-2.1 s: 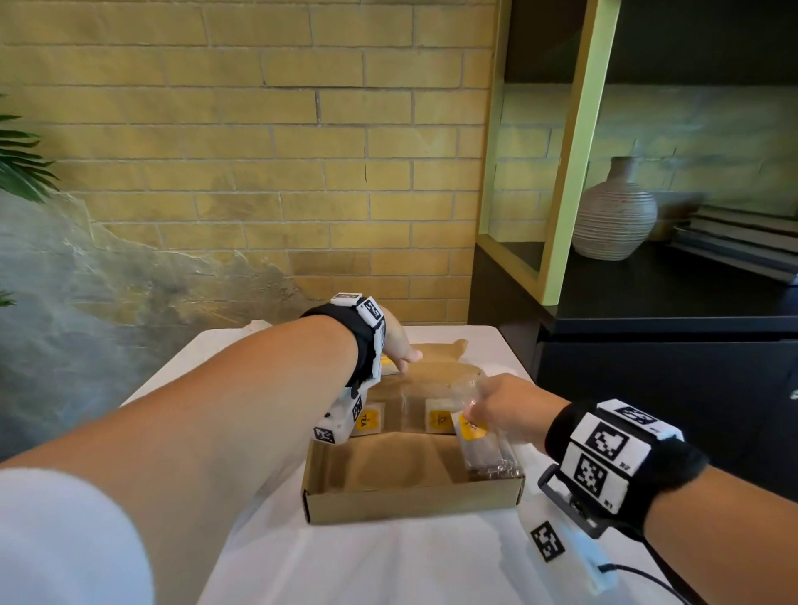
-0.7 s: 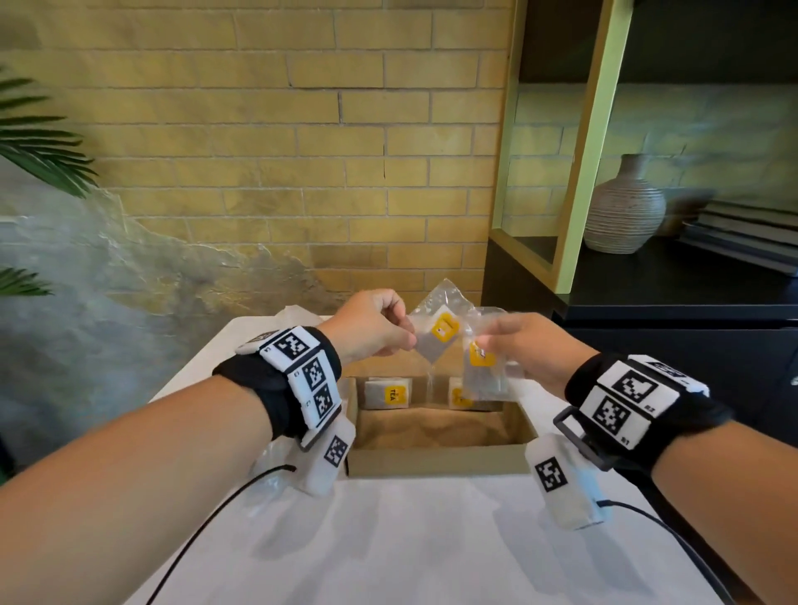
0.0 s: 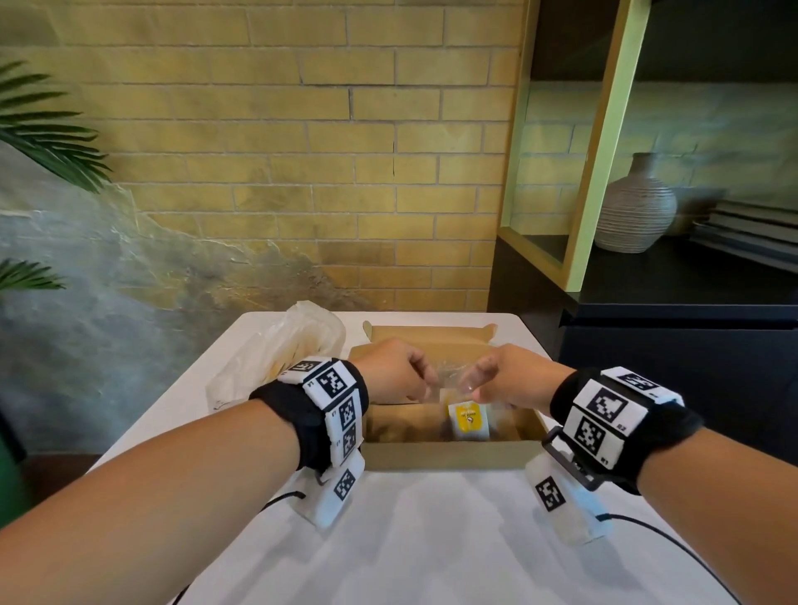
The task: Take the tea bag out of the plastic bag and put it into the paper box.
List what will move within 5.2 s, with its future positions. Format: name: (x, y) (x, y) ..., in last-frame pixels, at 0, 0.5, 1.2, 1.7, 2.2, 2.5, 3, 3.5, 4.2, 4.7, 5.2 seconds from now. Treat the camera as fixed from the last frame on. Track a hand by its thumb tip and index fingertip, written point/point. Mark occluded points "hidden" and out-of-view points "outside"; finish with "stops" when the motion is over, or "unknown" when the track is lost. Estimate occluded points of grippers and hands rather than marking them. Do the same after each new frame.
wrapped tea bag with yellow tag: (446, 397) (430, 386) (409, 373) (405, 386) (408, 385) (420, 384) (419, 386) (396, 387) stops
wrapped tea bag with yellow tag: (469, 414) (465, 413) (492, 372) (480, 390) (479, 391) (468, 387) stops
clear plastic bag: (277, 353) (277, 353) (277, 353) (277, 353) (277, 353) (277, 353) (277, 353) (290, 385) (271, 385) (297, 385) (311, 382)
left hand: (425, 393)/(434, 385) (441, 425)/(450, 411) (414, 350)/(427, 354) (397, 365)/(416, 365) (390, 356)/(403, 356) (401, 385)/(416, 393) (404, 419)/(411, 405) (305, 322)/(302, 321) (235, 330)/(226, 339) (277, 365)/(280, 369) (316, 325)/(312, 342)
right hand: (467, 394)/(455, 391) (488, 422)/(485, 410) (503, 342)/(483, 350) (496, 366)/(478, 367) (509, 371)/(495, 369) (476, 404)/(469, 402) (481, 414)/(472, 392) (426, 365)/(420, 359) (341, 416)/(336, 404) (356, 458)/(324, 422) (361, 454)/(304, 417)

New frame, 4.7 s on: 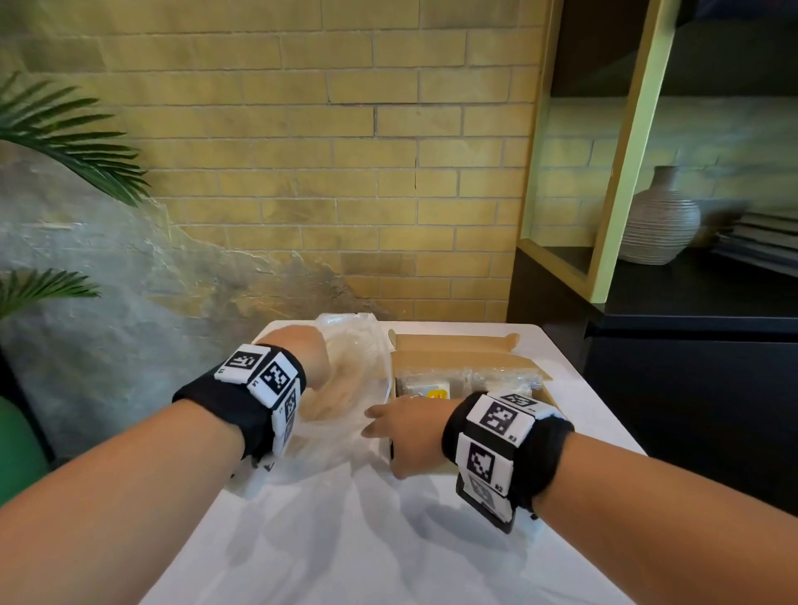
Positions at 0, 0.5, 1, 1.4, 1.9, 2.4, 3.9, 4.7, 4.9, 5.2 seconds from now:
wrapped tea bag with yellow tag: hidden hidden hidden hidden (395, 308) hidden (419, 343) (409, 324) (416, 340) (413, 339)
wrapped tea bag with yellow tag: hidden hidden hidden hidden hidden (483, 298) (458, 332) (456, 315) (459, 353) (473, 351)
clear plastic bag: (339, 389) (353, 387) (316, 359) stops
left hand: (314, 371)/(317, 375) (351, 333)/(348, 350) (341, 375)/(323, 372) (334, 361)/(324, 356) (382, 308)/(386, 309) (475, 326)/(477, 343) (438, 340)/(416, 328) (429, 325)/(424, 313) (438, 346)/(436, 334) (424, 328)/(433, 327)
right hand: (392, 462)/(359, 427) (397, 458)/(341, 421) (398, 474)/(348, 432) (409, 431)/(378, 385) (435, 363)/(433, 323) (457, 299)/(453, 302) (463, 338)/(456, 333) (457, 340)/(450, 310) (459, 344)/(455, 304) (469, 351)/(467, 346)

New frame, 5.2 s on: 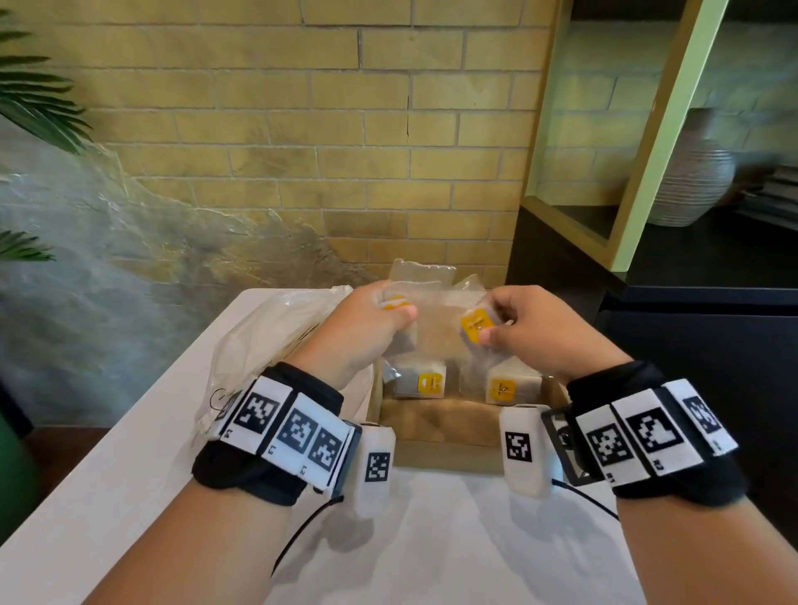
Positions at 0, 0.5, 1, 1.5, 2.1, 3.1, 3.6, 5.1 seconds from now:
wrapped tea bag with yellow tag: (403, 318) (426, 373) (446, 395) (437, 400) (432, 396) (457, 312) (445, 356) (437, 381)
wrapped tea bag with yellow tag: (475, 332) (461, 375) (475, 394) (471, 394) (470, 404) (472, 351) (473, 369) (482, 384)
left hand: (416, 304)/(428, 303) (446, 368)/(449, 352) (451, 368)/(444, 353) (441, 370)/(439, 345) (426, 360)/(434, 319) (435, 351)/(433, 335) (438, 358)/(430, 355) (439, 351)/(428, 351)
right hand: (471, 333)/(468, 326) (453, 377)/(450, 364) (455, 368)/(459, 370) (456, 358)/(458, 364) (444, 373)/(453, 374) (483, 296)/(483, 300) (459, 330)/(459, 333) (484, 362)/(479, 359)

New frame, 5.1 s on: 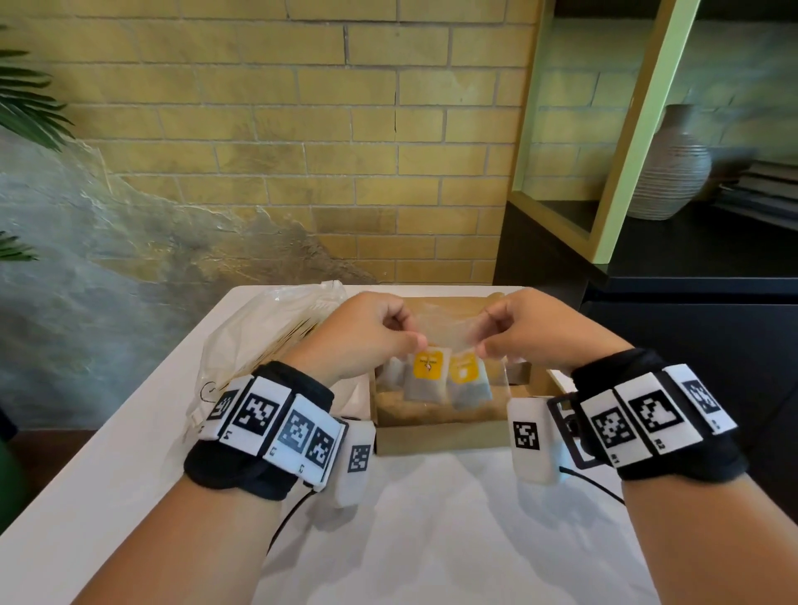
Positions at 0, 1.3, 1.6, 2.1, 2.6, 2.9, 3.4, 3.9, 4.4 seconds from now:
wrapped tea bag with yellow tag: (425, 371) (428, 385) (425, 376) (421, 379) (445, 375) (432, 378) (414, 386) stops
wrapped tea bag with yellow tag: (469, 373) (509, 369) (512, 346) (507, 363) (496, 375) (496, 377) (507, 389) stops
left hand: (427, 342)/(416, 342) (408, 365)/(416, 364) (404, 354)/(406, 357) (406, 351)/(412, 351) (411, 395)/(397, 402) (402, 392)/(391, 396) (308, 296)/(297, 312) (295, 331)/(287, 332) (294, 281)/(325, 283)
right hand: (471, 352)/(466, 350) (518, 343)/(512, 342) (531, 313)/(517, 315) (526, 322)/(507, 333) (497, 400)/(496, 393) (503, 403)/(495, 401) (476, 348)/(460, 344) (455, 377)/(441, 374) (459, 350)/(436, 342)

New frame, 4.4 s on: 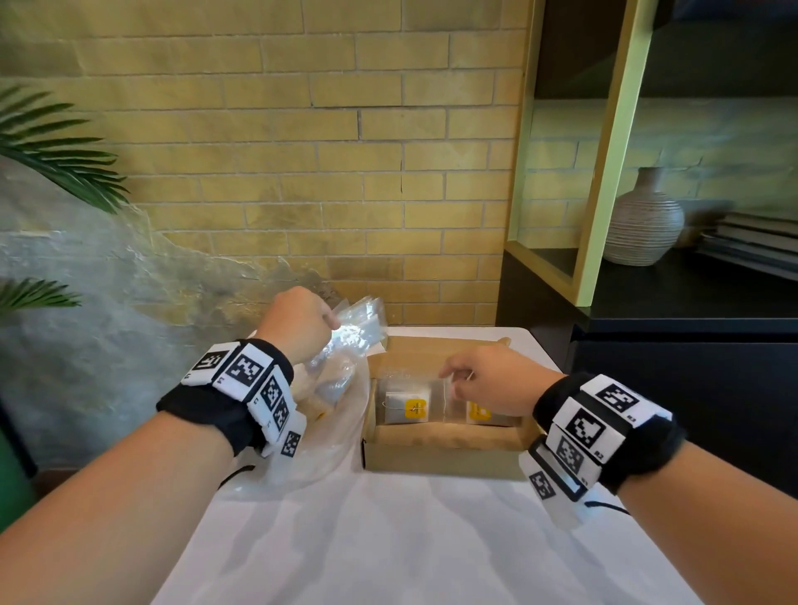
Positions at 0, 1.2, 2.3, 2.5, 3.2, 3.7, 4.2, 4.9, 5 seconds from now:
wrapped tea bag with yellow tag: (354, 329) (474, 412) (454, 349) (458, 349) (452, 356) (450, 411) (453, 423) (476, 421) (483, 418)
wrapped tea bag with yellow tag: (344, 343) (428, 417) (442, 346) (449, 348) (448, 356) (441, 408) (449, 425) stops
wrapped tea bag with yellow tag: (349, 337) (441, 411) (448, 347) (453, 348) (449, 356) (445, 408) (452, 423) stops
left hand: (313, 323)/(339, 325) (437, 409)/(428, 410) (434, 340)/(445, 334) (455, 329)/(471, 347) (468, 331)/(475, 341) (443, 407)/(450, 386) (437, 436)/(436, 426) (452, 437)/(439, 432) (444, 437)/(434, 429)
right hand: (452, 381)/(433, 375) (459, 389)/(455, 388) (453, 367)/(449, 351) (457, 363)/(449, 350) (433, 380)/(427, 344) (465, 426)/(449, 397) (464, 441)/(486, 430) (488, 430)/(479, 405) (495, 424)/(485, 403)

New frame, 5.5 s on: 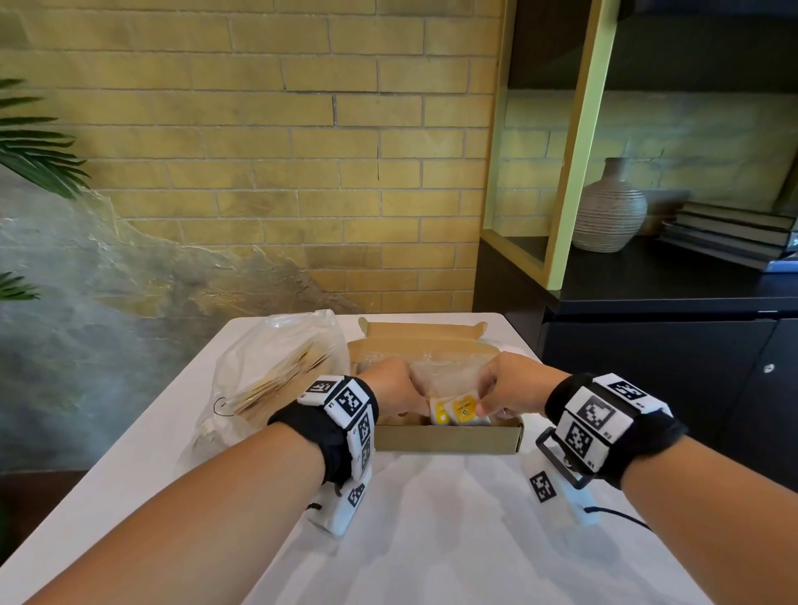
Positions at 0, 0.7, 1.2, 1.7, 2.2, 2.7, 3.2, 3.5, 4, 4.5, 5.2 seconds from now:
wrapped tea bag with yellow tag: (466, 405) (464, 369) (462, 400) (465, 391) (467, 397) stops
wrapped tea bag with yellow tag: (439, 407) (387, 357) (386, 377) (387, 391) (412, 380) (414, 384) (397, 362) (392, 374) (389, 397) stops
wrapped tea bag with yellow tag: (441, 404) (391, 354) (394, 375) (397, 388) (434, 379) (444, 384) (467, 373) (477, 364) (475, 372) stops
left hand: (440, 410)/(429, 414) (391, 356)/(375, 366) (388, 378)/(377, 380) (389, 390)/(374, 389) (411, 376)/(403, 382) (406, 398)/(411, 376) (394, 358)/(386, 365) (396, 361)/(390, 361) (394, 373)/(398, 375) (385, 385)/(394, 373) (388, 384)/(391, 375)
right hand: (476, 411)/(481, 408) (470, 368)/(471, 363) (485, 377)/(470, 373) (490, 369)/(479, 364) (426, 382)/(432, 373) (437, 396)/(435, 367) (464, 380)/(467, 368) (478, 371)/(482, 359) (480, 378)/(481, 354) (483, 380)/(482, 359) (484, 379)/(476, 360)

